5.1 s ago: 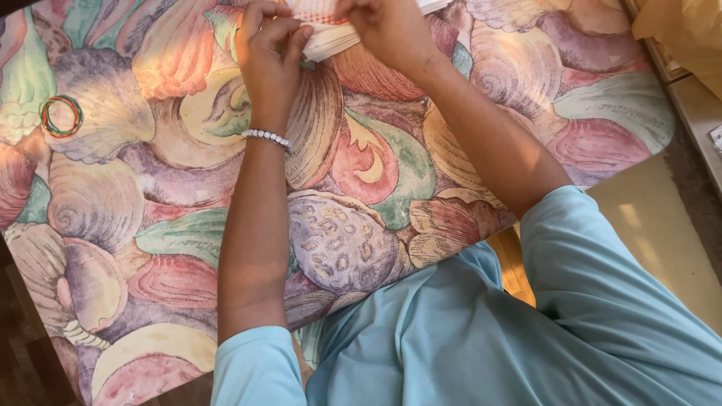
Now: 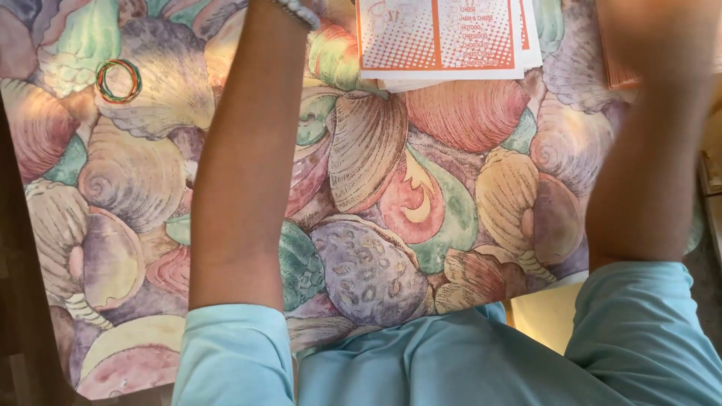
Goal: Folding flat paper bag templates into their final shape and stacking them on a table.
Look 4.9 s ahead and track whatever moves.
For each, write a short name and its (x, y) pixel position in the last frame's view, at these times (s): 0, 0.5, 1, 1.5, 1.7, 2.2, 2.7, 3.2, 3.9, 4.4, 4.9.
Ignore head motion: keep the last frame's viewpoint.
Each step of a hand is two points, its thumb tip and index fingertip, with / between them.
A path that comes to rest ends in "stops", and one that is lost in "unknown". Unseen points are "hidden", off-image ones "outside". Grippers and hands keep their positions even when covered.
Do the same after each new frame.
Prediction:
white and orange Waffle Haus paper bag template: hidden hidden (296, 134) (423, 115) (443, 112) (441, 124) (442, 116) (441, 124) (428, 141) (422, 236) (418, 224)

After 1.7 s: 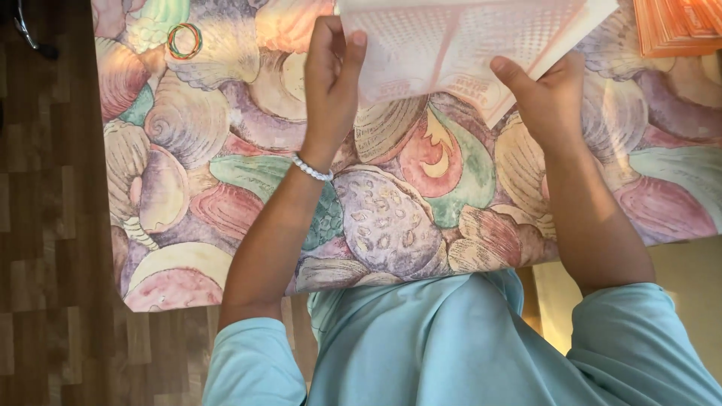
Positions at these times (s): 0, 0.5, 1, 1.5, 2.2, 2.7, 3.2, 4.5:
white and orange Waffle Haus paper bag template: (453, 47) (453, 64) (454, 57) (453, 65) (437, 71) (433, 184) (432, 181) (412, 94)
left hand: (361, 38)/(360, 37) (375, 62)/(373, 63) (376, 69)/(373, 82) (373, 72)/(374, 65) (370, 71)/(375, 79) (354, 128)/(354, 108) (372, 135)/(377, 117) (369, 94)/(370, 85)
right hand: (493, 58)/(503, 55) (491, 68)/(508, 49) (489, 67)/(510, 41) (484, 69)/(500, 49) (438, 33)/(460, 22) (417, 124)/(419, 127) (415, 128)/(417, 126) (464, 95)/(490, 59)

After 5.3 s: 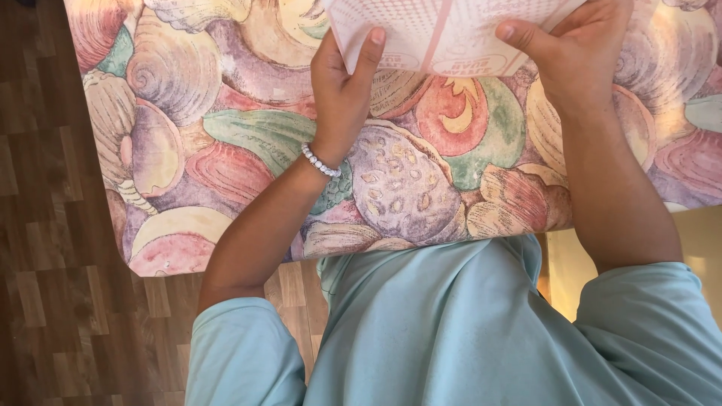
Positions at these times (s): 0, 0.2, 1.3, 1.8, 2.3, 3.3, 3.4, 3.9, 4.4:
white and orange Waffle Haus paper bag template: (442, 20) (449, 20) (445, 24) (444, 20) (468, 115) (455, 134) stops
left hand: (381, 37)/(380, 26) (384, 38)/(387, 38) (389, 36)/(366, 74) (385, 36)/(383, 60) (404, 127)/(389, 89) (377, 86)/(382, 92) (373, 87)/(373, 99) (388, 89)/(370, 107) (385, 87)/(368, 113)

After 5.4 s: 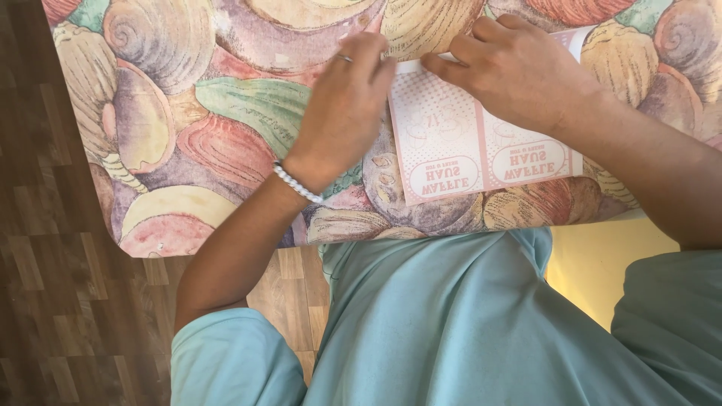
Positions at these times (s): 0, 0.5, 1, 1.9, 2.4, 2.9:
left hand: (399, 63)/(397, 77) (413, 105)/(436, 58) (413, 93)/(447, 51) (429, 99)/(470, 48) (438, 86)/(482, 46) (437, 90)/(480, 44)
right hand: (472, 64)/(433, 61) (544, 34)/(515, 44) (545, 48)/(511, 51) (541, 39)/(538, 50) (554, 43)/(521, 49) (585, 31)/(576, 53)

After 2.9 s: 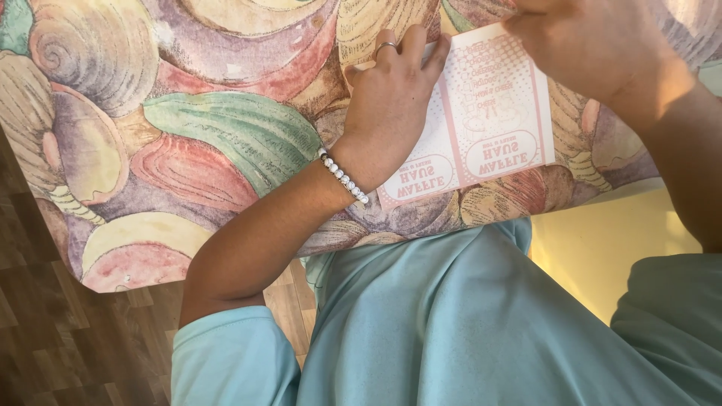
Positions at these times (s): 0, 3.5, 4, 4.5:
white and orange Waffle Haus paper bag template: (453, 111) (570, 64) outside outside
left hand: (402, 85)/(441, 35) (547, 39)/(540, 15) outside/(505, 12) (515, 1)/outside

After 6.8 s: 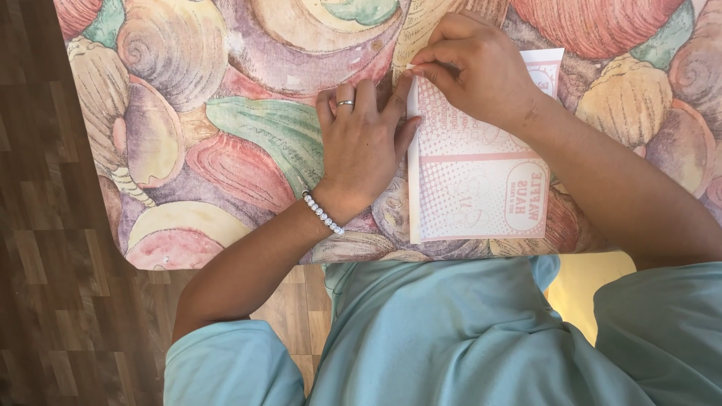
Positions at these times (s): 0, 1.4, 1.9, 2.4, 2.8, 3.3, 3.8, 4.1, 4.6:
left hand: (419, 116)/(407, 74) (416, 114)/(402, 74) (416, 115)/(404, 73) (417, 116)/(428, 74) (415, 113)/(429, 72) (410, 112)/(429, 69) (413, 118)/(433, 68) (411, 116)/(438, 68) (432, 103)/(441, 77)
right hand: (412, 65)/(417, 63) (426, 74)/(434, 81) (417, 77)/(438, 81) (478, 66)/(470, 65) (546, 58)/(515, 59) (545, 68)/(516, 73) (543, 69)/(496, 69) (548, 71)/(484, 68) (537, 73)/(478, 64)

